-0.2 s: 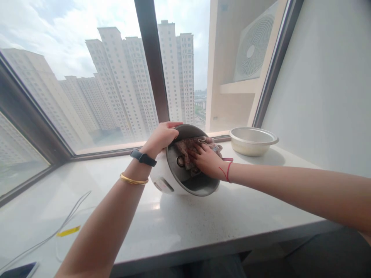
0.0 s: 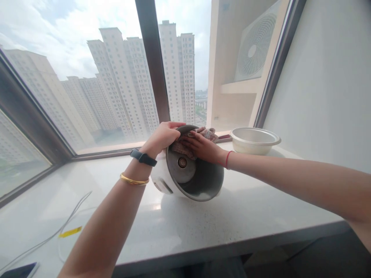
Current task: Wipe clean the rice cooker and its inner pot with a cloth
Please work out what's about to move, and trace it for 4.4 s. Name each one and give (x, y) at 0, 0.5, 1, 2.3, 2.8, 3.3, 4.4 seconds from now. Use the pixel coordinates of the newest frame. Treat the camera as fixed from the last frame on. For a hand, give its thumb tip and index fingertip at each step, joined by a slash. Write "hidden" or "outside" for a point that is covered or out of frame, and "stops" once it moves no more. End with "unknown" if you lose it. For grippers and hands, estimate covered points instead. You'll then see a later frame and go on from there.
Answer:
white rice cooker body: (188, 164) (188, 164) (189, 165) (189, 166) (189, 167) (176, 168) (176, 169)
pinkish patterned cloth: (197, 141) (204, 154) (183, 184) (187, 152) hidden hidden (211, 181)
left hand: (177, 138)/(186, 126) (175, 139)/(185, 126) (176, 139)/(183, 126) (176, 141)/(184, 127) (176, 142)/(183, 127) (151, 154)/(150, 133) (157, 166)/(143, 152)
right hand: (194, 151)/(177, 150) (203, 160)/(201, 164) (192, 197)/(185, 200) (192, 158)/(185, 150) unknown

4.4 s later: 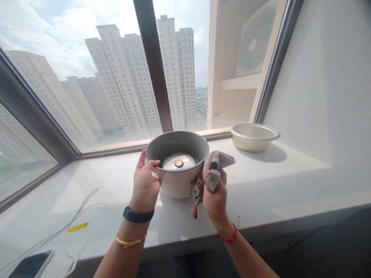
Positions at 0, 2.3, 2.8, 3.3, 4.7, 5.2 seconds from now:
white rice cooker body: (177, 164) (175, 170) (175, 171) (176, 173) (176, 175) (221, 151)
pinkish patterned cloth: (210, 174) (276, 172) stops
silver metal inner pot: (254, 137) (253, 136) (224, 115) (174, 136) (175, 153) (220, 133)
left hand: (159, 162)/(145, 149) (143, 159)/(139, 149) unknown
right hand: (206, 178)/(205, 166) (263, 135)/(259, 136) (250, 114)/(250, 114) (202, 130)/(201, 126) (201, 175)/(216, 148) unknown

